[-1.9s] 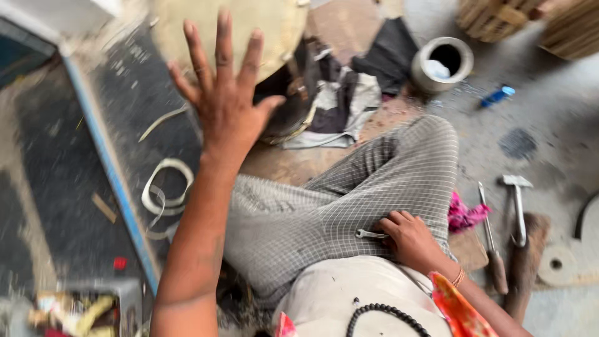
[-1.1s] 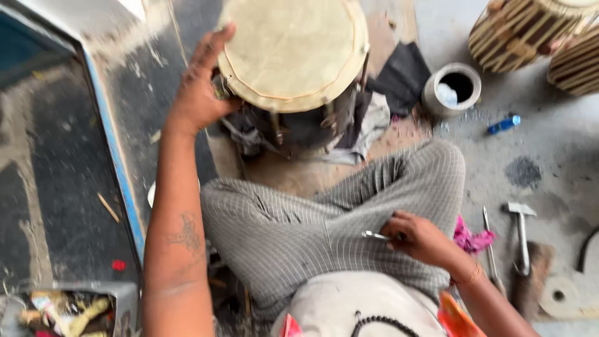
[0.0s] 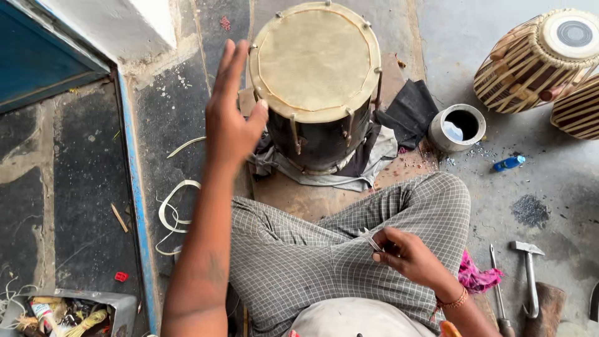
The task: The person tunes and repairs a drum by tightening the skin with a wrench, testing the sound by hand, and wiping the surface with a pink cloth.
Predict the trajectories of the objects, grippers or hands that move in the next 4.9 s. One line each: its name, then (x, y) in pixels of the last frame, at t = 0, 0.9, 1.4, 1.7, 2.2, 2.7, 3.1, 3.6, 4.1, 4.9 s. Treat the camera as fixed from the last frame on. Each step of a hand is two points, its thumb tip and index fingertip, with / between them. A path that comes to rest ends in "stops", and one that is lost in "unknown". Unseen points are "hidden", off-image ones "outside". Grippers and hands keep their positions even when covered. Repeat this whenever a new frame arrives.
black drum with cream skin head: (314, 82) (314, 82) (314, 82) (314, 82) (313, 77) (311, 74) (303, 75) (311, 71) stops
small silver wrench: (376, 245) (377, 234) (352, 205) (360, 206) (356, 183) (359, 197) (356, 196) (354, 206) (355, 200) (353, 200)
left hand: (269, 108)/(259, 52) (366, 105)/(346, 53) (346, 112)/(328, 52) (354, 107)/(335, 53) (306, 118)/(283, 74) (347, 135)/(332, 80) (316, 117)/(317, 75) (338, 119)/(332, 58) (330, 112)/(296, 64) (343, 119)/(310, 66)
right hand: (373, 256)/(378, 247) (370, 241)/(374, 235) (350, 214)/(351, 205) (358, 213)/(357, 204) (356, 190)/(354, 177) (356, 204)/(352, 183) (354, 206)/(349, 189) (346, 222)/(342, 205) (349, 213)/(344, 199) (345, 216)/(342, 203)

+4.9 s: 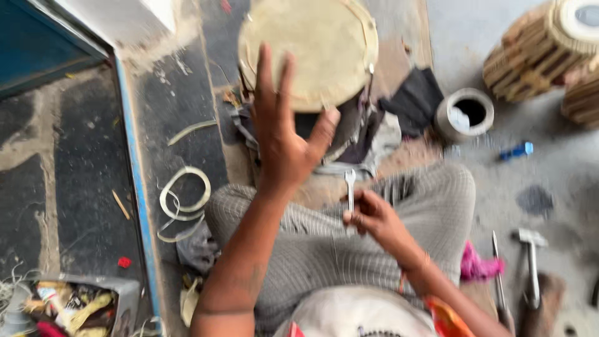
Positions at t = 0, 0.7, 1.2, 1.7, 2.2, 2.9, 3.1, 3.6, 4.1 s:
black drum with cream skin head: (307, 70) (311, 61) (321, 77) (326, 75) (327, 83) (324, 69) stops
small silver wrench: (351, 198) (345, 196) (347, 198) (325, 190) (327, 197) (330, 206) (335, 201) (327, 201) (350, 175)
left hand: (342, 115)/(310, 61) (301, 106)/(289, 45) (297, 106)/(295, 54) (335, 126)/(312, 73) (332, 124)/(326, 80) (327, 136)/(321, 86) (327, 127)/(310, 73) (376, 122)/(362, 56) (367, 122)/(357, 58)
right hand: (342, 214)/(340, 201) (340, 210)/(336, 200) (343, 207)/(337, 202) (313, 198)/(316, 194) (293, 153)/(286, 149) (326, 202)/(326, 218) (329, 197)/(329, 210) (322, 199)/(323, 208) (345, 173)/(340, 175)

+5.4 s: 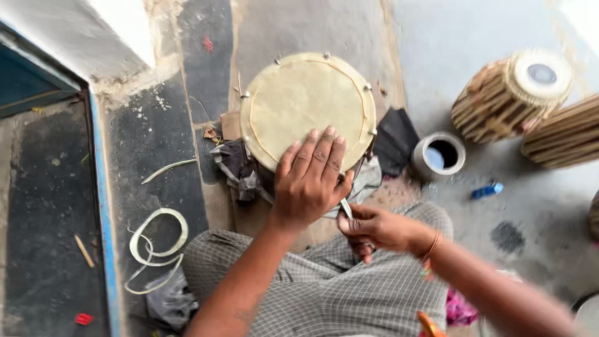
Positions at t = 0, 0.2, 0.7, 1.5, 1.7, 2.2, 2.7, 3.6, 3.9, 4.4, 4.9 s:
black drum with cream skin head: (308, 124) (310, 99) (310, 99) (306, 99) (305, 94) (313, 95) (303, 103) (310, 97) (307, 97) (297, 93) (307, 108)
small silver wrench: (351, 217) (347, 200) (353, 209) (317, 196) (325, 196) (354, 191) (347, 202) hidden hidden (374, 198) (324, 212)
left hand: (353, 163)/(342, 129) (351, 157)/(329, 112) (303, 170)/(279, 102) (347, 140)/(334, 106) (346, 144)/(333, 112) (343, 153)/(332, 120) (344, 153)/(319, 104) (352, 147)/(331, 102) (349, 144)/(330, 103) (323, 138)/(309, 100) (332, 158)/(307, 102)
right hand: (345, 216)/(338, 220) (345, 198)/(333, 208) (350, 210)/(337, 204) (314, 185)/(312, 177) (310, 202)/(316, 194) (349, 200)/(343, 206) (345, 202)/(338, 209) (308, 175)/(297, 176) (314, 168)/(302, 163) (375, 186)/(365, 190) (321, 205)/(312, 207)

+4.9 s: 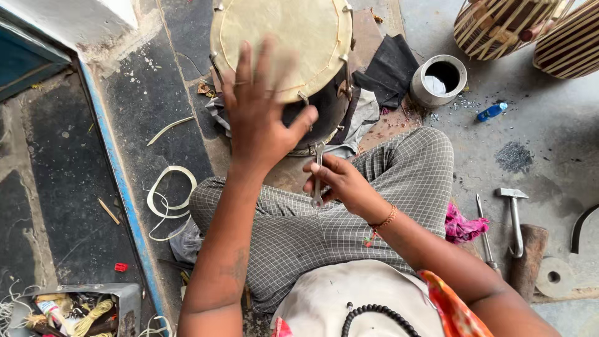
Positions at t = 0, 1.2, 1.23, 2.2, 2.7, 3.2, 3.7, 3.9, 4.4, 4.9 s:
small silver wrench: (318, 174) (336, 161) (332, 162) (325, 146) (322, 174) (329, 170) (336, 166) (320, 168) (312, 172) (327, 159)
left hand: (314, 114)/(279, 55) (319, 102)/(292, 61) (320, 102)/(293, 61) (315, 105)/(292, 61) (324, 101)/(300, 61) (329, 104)/(303, 63) (326, 106)/(303, 67) (327, 111)/(295, 60) (326, 126)/(302, 62) (311, 102)/(285, 62)
right hand: (314, 166)/(306, 170) (335, 158)/(324, 159) (328, 162)/(318, 163) (325, 141)/(323, 155) (320, 174)/(316, 173) (295, 139)/(284, 137) (322, 151)/(321, 164) (316, 166)/(310, 177) (308, 166)/(303, 170) (321, 162)/(315, 167)

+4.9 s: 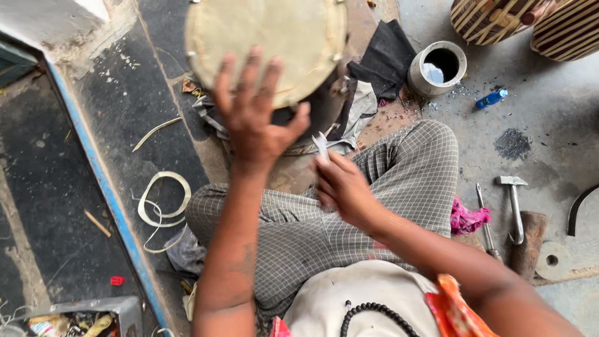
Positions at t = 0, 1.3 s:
small silver wrench: (326, 159) (361, 189)
right hand: (319, 163)/(313, 168) (354, 185)/(346, 182)

